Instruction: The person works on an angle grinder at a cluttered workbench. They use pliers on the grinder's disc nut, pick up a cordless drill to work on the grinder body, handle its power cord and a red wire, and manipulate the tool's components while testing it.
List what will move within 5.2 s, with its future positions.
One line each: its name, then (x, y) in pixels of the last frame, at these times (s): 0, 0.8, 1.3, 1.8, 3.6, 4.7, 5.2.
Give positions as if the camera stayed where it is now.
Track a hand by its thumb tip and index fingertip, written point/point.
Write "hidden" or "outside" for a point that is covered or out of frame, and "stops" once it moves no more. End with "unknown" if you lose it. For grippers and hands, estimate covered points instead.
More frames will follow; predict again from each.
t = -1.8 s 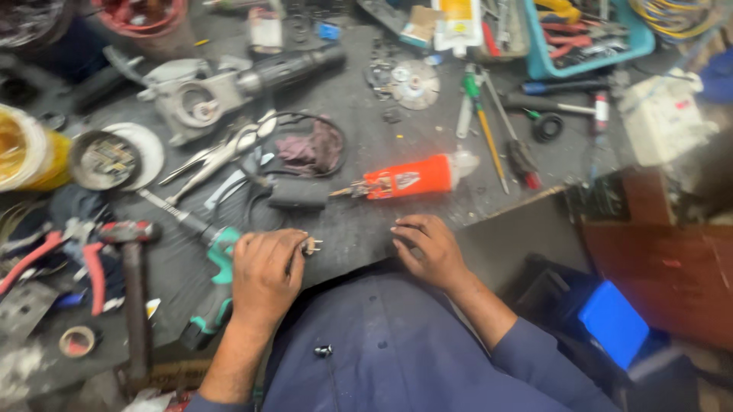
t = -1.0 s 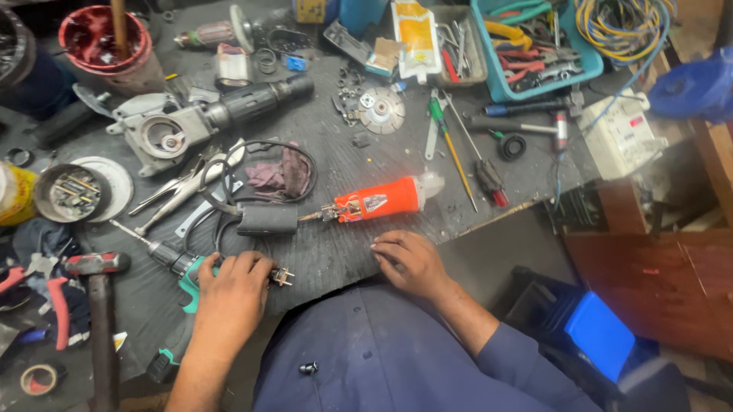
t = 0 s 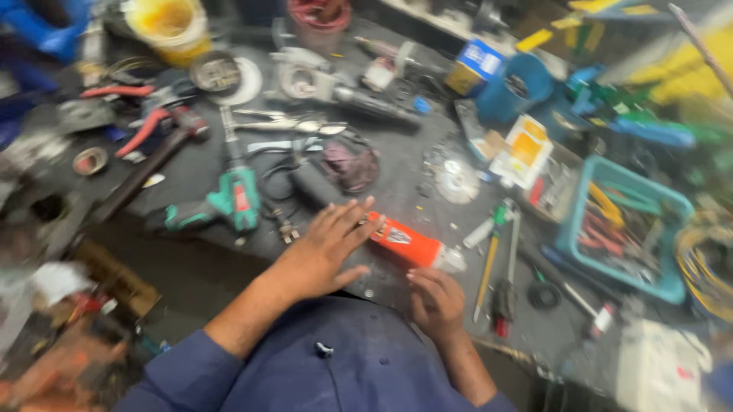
red and black test wire: hidden outside outside outside (272, 384) (459, 394) (444, 375)
left hand: (357, 267)/(378, 222) (46, 168)/(36, 157) outside outside (46, 187)/(54, 180) (384, 305)/(395, 316) (343, 249)/(370, 292)
right hand: (414, 284)/(413, 276) (393, 289)/(390, 283) (315, 318)/(309, 309) (274, 332)/(276, 315) outside outside/(621, 403) (704, 375)/(695, 370)

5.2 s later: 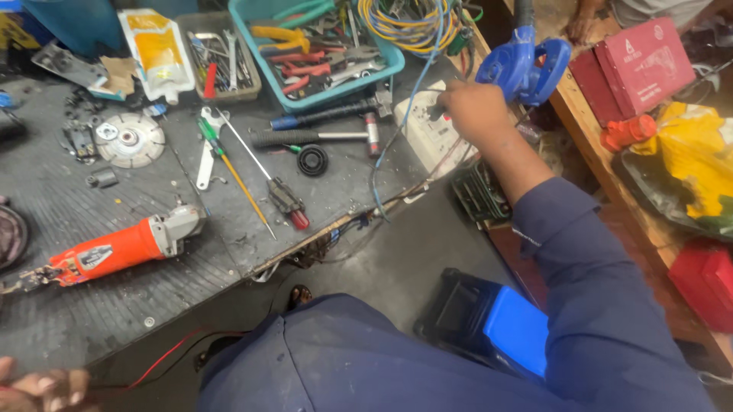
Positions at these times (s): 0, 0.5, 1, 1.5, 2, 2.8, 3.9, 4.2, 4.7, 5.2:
red and black test wire: (189, 341) (207, 312) (212, 339) (228, 346) (147, 340) (88, 360) (62, 302) (57, 298) (51, 297) (75, 328)
left hand: outside/(40, 354) outside/(24, 340) (143, 343)/(150, 337) (147, 356)/(150, 355) (74, 407)/(77, 390) outside (2, 272)/(0, 270) (4, 272)/(2, 271) outside outside
right hand: (448, 106)/(443, 108) (421, 108)/(425, 106) (291, 286)/(280, 272) (231, 302)/(222, 313) (173, 340)/(171, 337) (124, 359)/(124, 349) (69, 308)/(75, 302) (63, 307)/(72, 302) (56, 304)/(63, 299) (104, 330)/(101, 322)

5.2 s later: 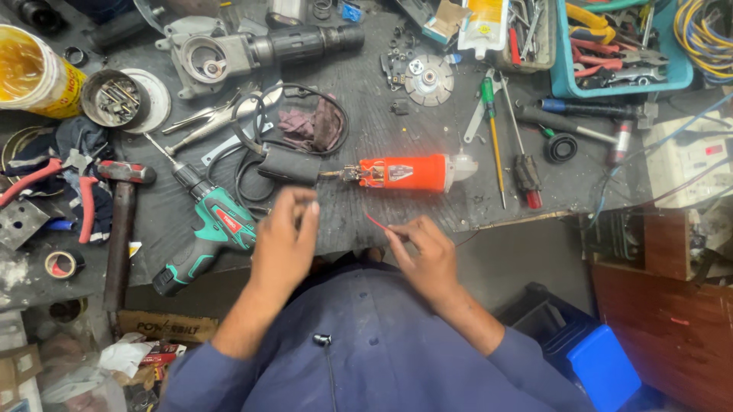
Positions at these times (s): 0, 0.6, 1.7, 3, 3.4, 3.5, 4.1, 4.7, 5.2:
orange angle grinder: (405, 173) (405, 173) (405, 173) (405, 173) (405, 173) (405, 173) (405, 173) (396, 156) (387, 146)
red and black test wire: (379, 224) (377, 227) (376, 192) (388, 180) (375, 194) (374, 193) (419, 194) (409, 112) (380, 81)
left hand: (314, 207)/(310, 199) (281, 263)/(274, 264) (284, 257)/(277, 259) (281, 256)/(275, 254) (285, 250)/(278, 250) (285, 250)/(278, 250) (278, 251)/(273, 252) (267, 256)/(267, 257) (270, 259)/(267, 258)
right hand: (390, 233)/(392, 227) (389, 236)/(389, 227) (384, 198)/(388, 194) (386, 184)/(391, 179) (385, 200)/(388, 196) (386, 201)/(389, 197) (412, 185)/(417, 184) (414, 119)/(418, 113) (387, 83)/(395, 80)

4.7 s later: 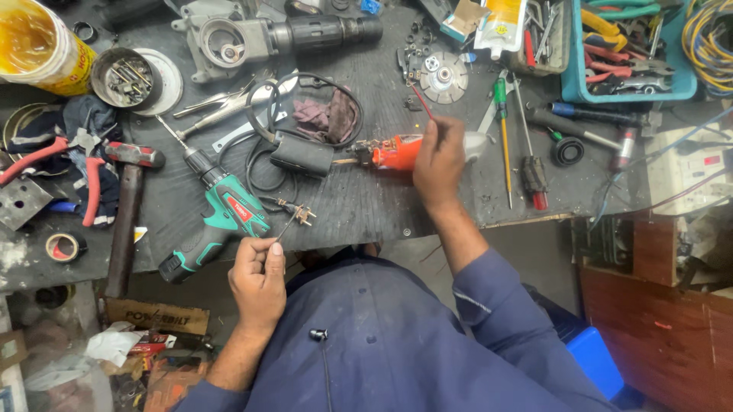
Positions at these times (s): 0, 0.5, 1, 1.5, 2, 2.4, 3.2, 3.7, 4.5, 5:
orange angle grinder: (410, 151) (402, 141) (417, 172) stops
red and black test wire: (426, 108) (400, 75) (425, 164) (421, 171) (401, 202) (390, 192) (384, 193) (383, 193) (382, 193) (392, 180)
left hand: (276, 246)/(275, 247) (278, 250)/(275, 249) (283, 253)/(280, 251) (296, 250)/(290, 245) (292, 244)/(285, 244) (292, 243)/(284, 244) (291, 244)/(284, 243) (290, 244)/(284, 244) (286, 249)/(280, 252) (285, 249)/(277, 253)
right hand: (431, 115)/(434, 109) (406, 78)/(414, 75) (426, 165)/(430, 163) (422, 174)/(425, 171) (414, 213)/(419, 210) (402, 202)/(406, 199) (394, 205)/(398, 202) (393, 205)/(396, 200) (393, 204)/(396, 201) (396, 188)/(401, 186)

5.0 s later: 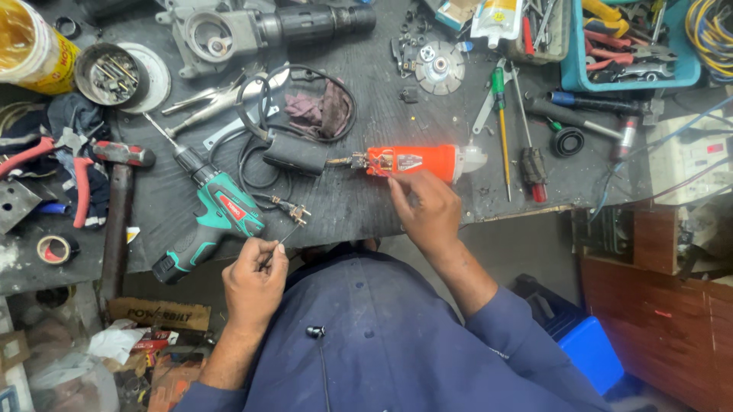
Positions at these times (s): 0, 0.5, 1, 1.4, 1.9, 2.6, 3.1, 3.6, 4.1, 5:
red and black test wire: (387, 174) (384, 173) (397, 167) (417, 216) (460, 228) (477, 254) (448, 274) (426, 283) (292, 376) outside
left hand: (281, 246)/(273, 250) (280, 246)/(273, 250) (284, 233)/(278, 233) (395, 216)/(395, 223) (458, 230)/(458, 233) (448, 223)/(448, 220) (416, 243)/(421, 240) (412, 258)/(420, 256) (255, 334)/(263, 340) unknown
right hand: (392, 182)/(396, 180) (391, 182)/(394, 178) (397, 177)/(403, 173) (411, 233)/(408, 228) (454, 261)/(459, 248) (707, 147)/(727, 134) (723, 114)/(720, 130) (437, 277)/(439, 254) (278, 343)/(294, 351) (217, 352)/(224, 334)

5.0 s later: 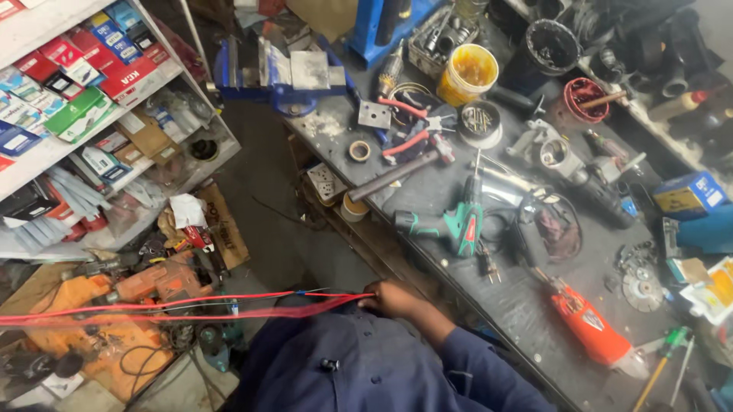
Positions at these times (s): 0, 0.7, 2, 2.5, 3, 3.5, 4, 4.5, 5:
red and black test wire: (206, 309) (226, 194) (293, 113) (288, 99) (288, 99) hidden hidden hidden hidden
right hand: (345, 305)/(353, 298) (240, 205)/(253, 215) (282, 151)/(288, 158) (289, 223)/(305, 219) (383, 331)/(396, 321) outside/(466, 408) (510, 397)/(517, 382) (542, 372)/(546, 360) outside

